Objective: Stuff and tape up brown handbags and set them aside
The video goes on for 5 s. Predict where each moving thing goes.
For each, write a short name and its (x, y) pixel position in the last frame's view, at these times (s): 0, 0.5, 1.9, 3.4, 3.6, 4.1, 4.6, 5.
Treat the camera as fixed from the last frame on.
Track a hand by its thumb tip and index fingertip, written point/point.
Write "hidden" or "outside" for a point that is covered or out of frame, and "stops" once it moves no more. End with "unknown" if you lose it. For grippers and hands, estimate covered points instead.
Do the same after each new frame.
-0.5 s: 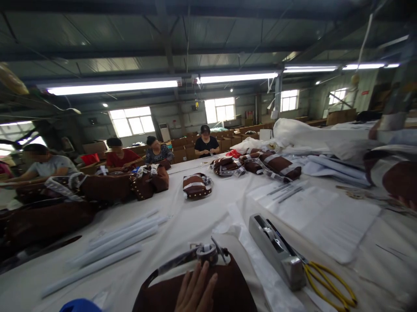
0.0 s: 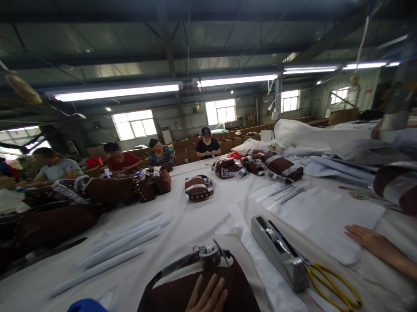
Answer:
brown leather handbag: (197, 290) (197, 300) (183, 284) outside outside outside (190, 311) (191, 303)
left hand: (226, 309)/(228, 288) (228, 305)/(233, 280) outside/(177, 302) outside/(200, 293) outside/(197, 290) outside/(196, 303) outside outside

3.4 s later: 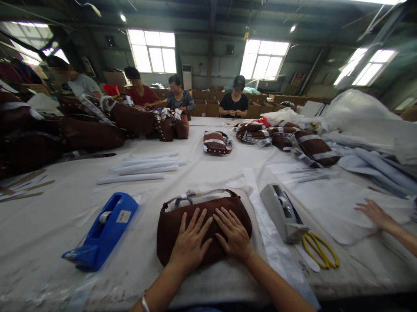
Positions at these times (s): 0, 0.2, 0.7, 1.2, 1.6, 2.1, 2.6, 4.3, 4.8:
brown leather handbag: (204, 230) (205, 229) (204, 228) (204, 227) (205, 223) stops
left hand: (208, 239)/(214, 220) (207, 236)/(211, 217) (205, 238)/(208, 224) (205, 245)/(210, 242) (206, 245)/(213, 242) (208, 246)/(212, 245) (195, 226)/(193, 208) (210, 244)/(214, 227) unknown
right hand: (218, 232)/(213, 215) (217, 233)/(208, 223) (205, 216)/(209, 223) (189, 235)/(201, 240) (196, 219)/(205, 224) (207, 218)/(201, 207) (214, 216)/(213, 201) (188, 198)/(184, 189) (150, 182)/(152, 178)

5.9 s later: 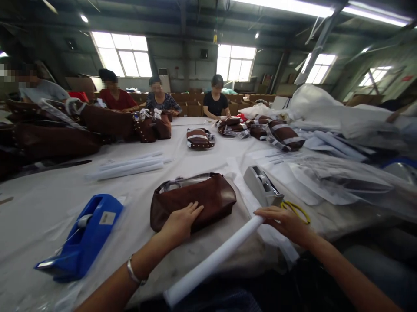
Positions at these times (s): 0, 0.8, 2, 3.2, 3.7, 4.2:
brown leather handbag: (194, 203) (192, 208) (187, 218) (176, 210) (175, 207) (172, 199)
white foam tube: (215, 260) (196, 225) (190, 240) (181, 226) (182, 218) (175, 207)
translucent white wrapping strip: hidden hidden hidden (257, 210) (227, 218) (222, 222)
left hand: (186, 222)/(203, 206) (188, 226)/(206, 210) (194, 242)/(205, 224) (172, 229)/(183, 211) (170, 225)/(179, 205) (167, 215)/(166, 197)
right hand: (262, 217)/(253, 211) (237, 216)/(236, 210) (215, 220)/(207, 219) (271, 216)/(266, 216) (227, 267)/(223, 270) (207, 223)/(211, 204)

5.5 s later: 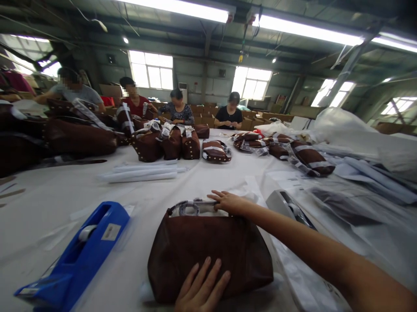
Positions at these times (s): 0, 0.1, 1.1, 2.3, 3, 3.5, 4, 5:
translucent white wrapping strip: (225, 198) (225, 198) hidden (242, 250) (241, 244) (243, 254) stops
left hand: (217, 297)/(228, 274) (217, 297)/(228, 275) (215, 294)/(229, 274) (214, 284)/(229, 266) (232, 286)/(249, 268) (234, 290)/(251, 277) stops

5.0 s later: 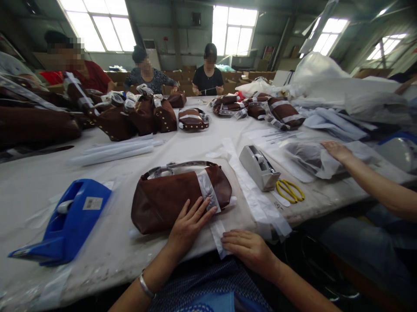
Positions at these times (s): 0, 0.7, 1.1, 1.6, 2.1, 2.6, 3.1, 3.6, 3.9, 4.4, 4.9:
left hand: (202, 219)/(215, 208) (202, 219)/(215, 208) (203, 220)/(216, 209) (203, 220)/(215, 210) (202, 222)/(211, 212) (200, 221)/(208, 213) (198, 219)/(214, 204) (195, 219)/(209, 199) stops
right hand: (231, 250)/(222, 247) (230, 245)/(222, 246) (228, 242)/(221, 242) (223, 210)/(215, 208) (220, 202)/(213, 202) (210, 195)/(212, 194) (208, 191)/(210, 176) (262, 172)/(261, 167) (273, 166)/(271, 171) (285, 168)/(283, 168) (284, 192)/(283, 190)

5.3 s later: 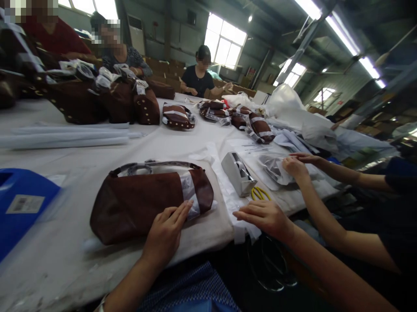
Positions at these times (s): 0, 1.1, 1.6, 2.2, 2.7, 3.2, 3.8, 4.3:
left hand: (176, 224)/(191, 202) (174, 223)/(190, 202) (175, 223)/(191, 202) (176, 222)/(190, 204) (177, 222)/(189, 207) (175, 222)/(190, 208) (176, 224)/(189, 212) (184, 187)/(188, 176)
right hand: (244, 217)/(233, 216) (280, 165)/(269, 154) (278, 169)/(266, 154) (198, 250)/(200, 243) (188, 197)/(190, 192) (189, 167)/(193, 162) (187, 195)/(180, 180) (187, 219)/(186, 196)

